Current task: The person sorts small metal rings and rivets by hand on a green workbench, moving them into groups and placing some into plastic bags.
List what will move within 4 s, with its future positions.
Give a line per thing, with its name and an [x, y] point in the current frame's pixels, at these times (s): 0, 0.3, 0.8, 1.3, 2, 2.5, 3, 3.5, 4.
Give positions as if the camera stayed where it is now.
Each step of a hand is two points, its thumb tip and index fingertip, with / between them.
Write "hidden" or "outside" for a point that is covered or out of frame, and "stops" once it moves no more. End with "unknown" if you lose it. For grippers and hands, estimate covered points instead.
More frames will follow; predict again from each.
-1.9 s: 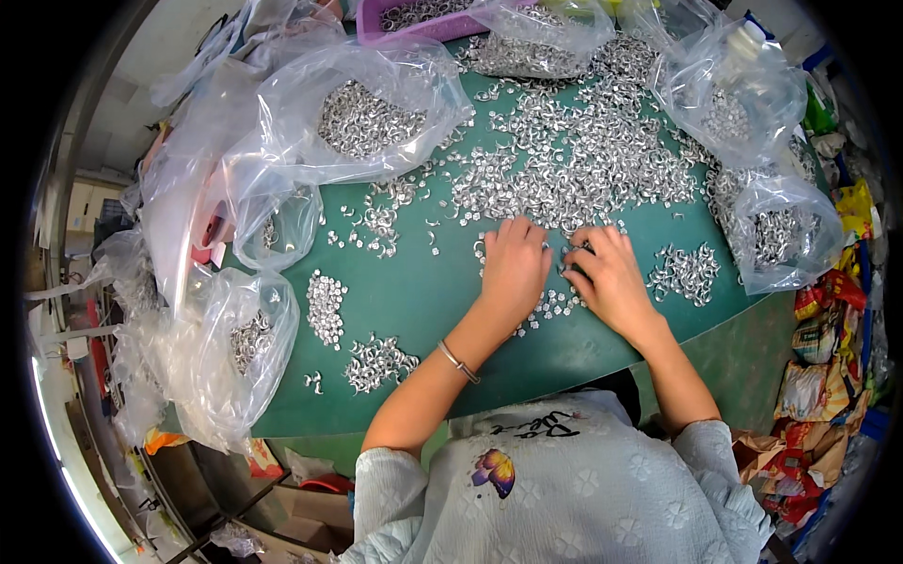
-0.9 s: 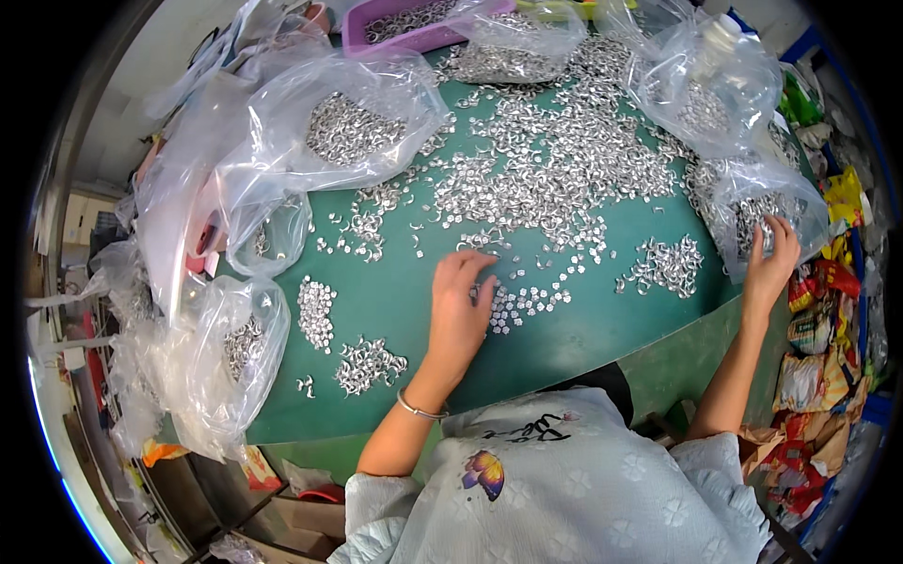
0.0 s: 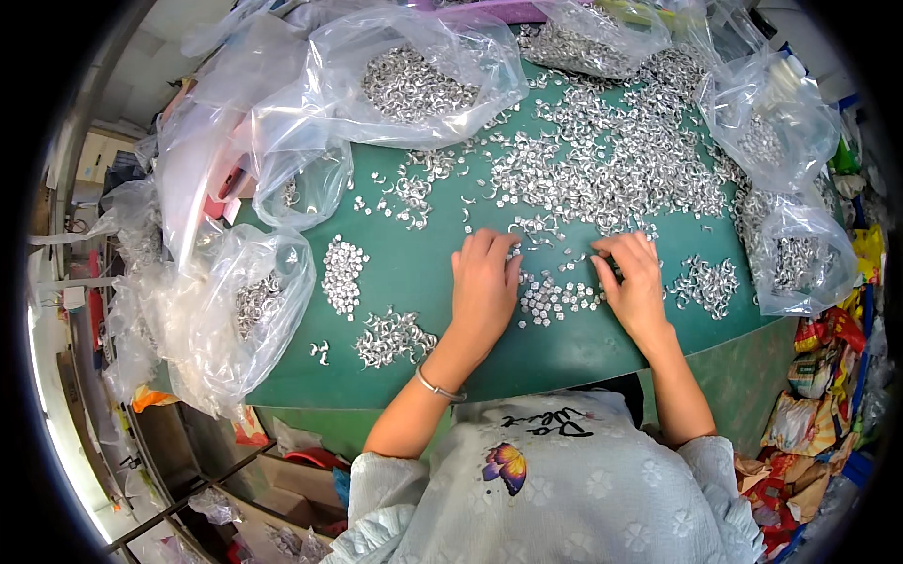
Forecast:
left hand: [522, 261]/[517, 246] [527, 255]/[525, 246] [477, 291]/[478, 286] [478, 336]/[474, 320] [464, 316]/[464, 298] [499, 281]/[502, 261] [451, 340]/[446, 321] [509, 280]/[512, 255] [536, 245]/[536, 230]
right hand: [597, 259]/[599, 249] [582, 263]/[586, 259] [500, 325]/[497, 315] [775, 295]/[773, 293] [812, 305]/[822, 303] [523, 277]/[525, 268] [578, 317]/[574, 313] [579, 259]/[579, 246] [563, 225]/[563, 218]

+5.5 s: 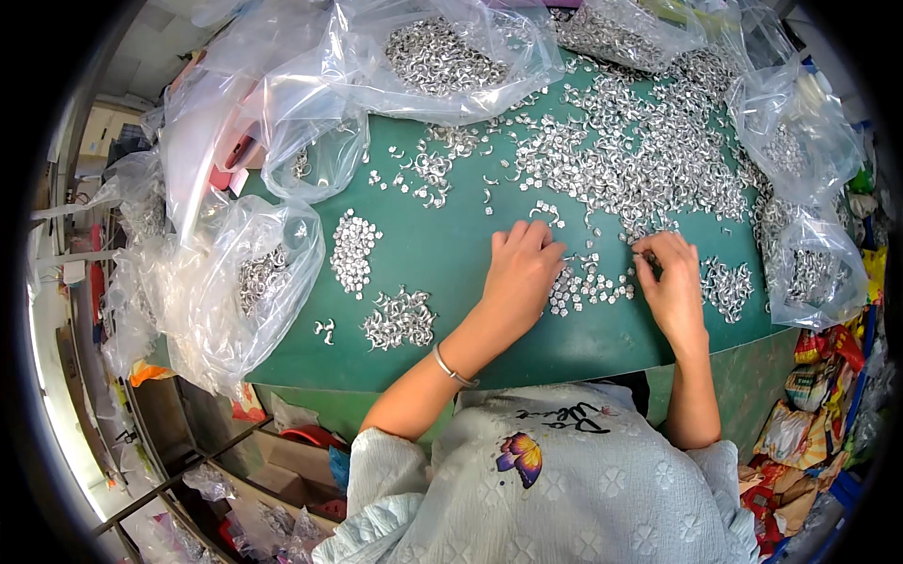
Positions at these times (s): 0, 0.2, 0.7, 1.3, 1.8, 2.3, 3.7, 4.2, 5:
left hand: [557, 265]/[562, 253] [559, 263]/[562, 256] [579, 279]/[579, 275] [544, 278]/[543, 263] [528, 273]/[526, 255] [536, 253]/[535, 242] [679, 293]/[681, 281] [533, 280]/[537, 266] [493, 307]/[491, 296]
right hand: [639, 262]/[640, 253] [607, 264]/[608, 253] [586, 287]/[580, 279] [606, 270]/[596, 261] [717, 283]/[717, 273] [612, 246]/[619, 238] [717, 272]/[720, 267] [552, 325]/[551, 315] [558, 312]/[562, 307]

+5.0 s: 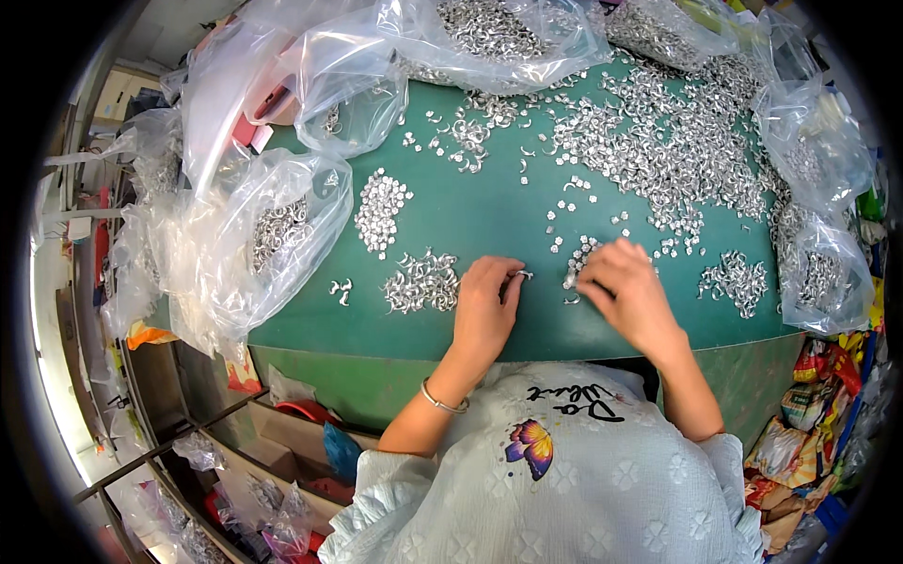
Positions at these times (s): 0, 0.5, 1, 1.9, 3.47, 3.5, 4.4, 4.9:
small curved silver piece: [525, 274] [519, 277] [512, 293] hidden hidden hidden hidden hidden
left hand: [518, 279]/[517, 267] [507, 281]/[507, 263] [524, 294]/[519, 263] [505, 302]/[501, 276] [594, 236]/[603, 198] [596, 231]/[605, 193] [575, 226]/[582, 219] [607, 260]/[608, 254]
right hand: [584, 288]/[588, 283] [547, 313]/[544, 298] [582, 285]/[578, 276] [691, 272]/[695, 260] [648, 237]/[646, 218] [651, 232]/[649, 211] [636, 266]/[633, 248] [622, 272]/[625, 257]

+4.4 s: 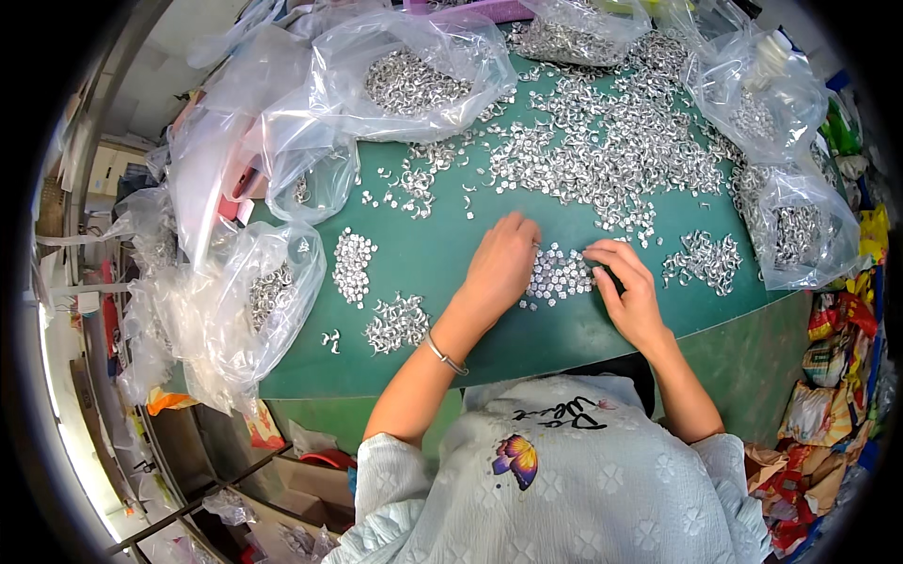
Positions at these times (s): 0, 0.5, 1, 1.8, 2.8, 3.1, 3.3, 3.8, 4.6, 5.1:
bunch of round silver rivets: [559, 274] [559, 274] [559, 274] [555, 269] [502, 273] [445, 267] [400, 264] [362, 259] stops
left hand: [531, 247]/[536, 238] [564, 272]/[565, 266] [537, 275]/[541, 253] [550, 281]/[525, 233] [451, 332]/[439, 312] [402, 332]/[371, 319] [402, 335]/[367, 323] [400, 332]/[375, 311] [395, 323]/[388, 303] [399, 330]/[387, 313]
right hand: [595, 272]/[587, 255] [578, 282]/[577, 266] [819, 284]/[818, 281] [561, 307]/[573, 244] [507, 302]/[488, 266] [455, 285]/[432, 253] [410, 280]/[386, 248] [389, 259]/[371, 229] [438, 324]/[409, 293] [428, 334]/[400, 303]

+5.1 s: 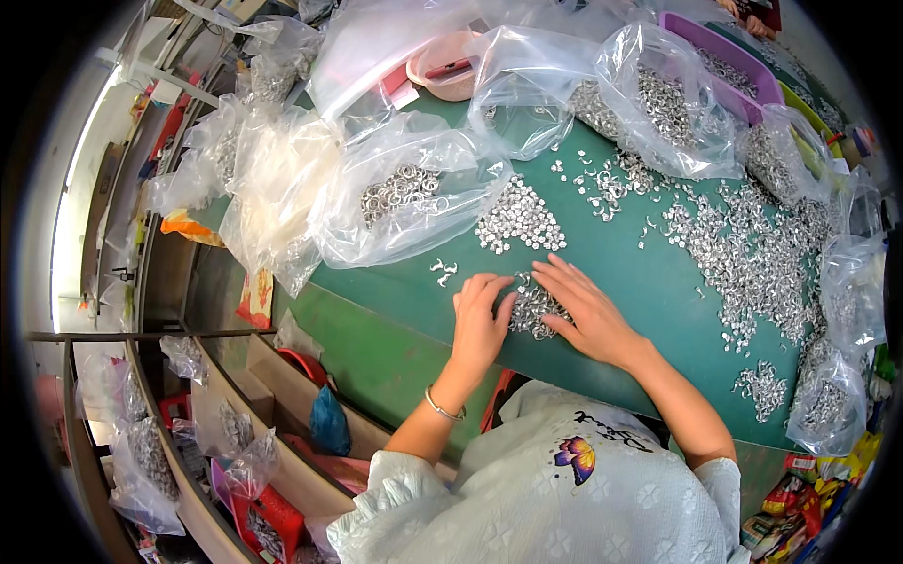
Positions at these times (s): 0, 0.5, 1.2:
left hand: [508, 299]/[508, 278] [522, 286]/[514, 277] [523, 313]/[516, 274]
right hand: [544, 320]/[536, 278] [553, 292]/[540, 262] [543, 297]/[528, 266]

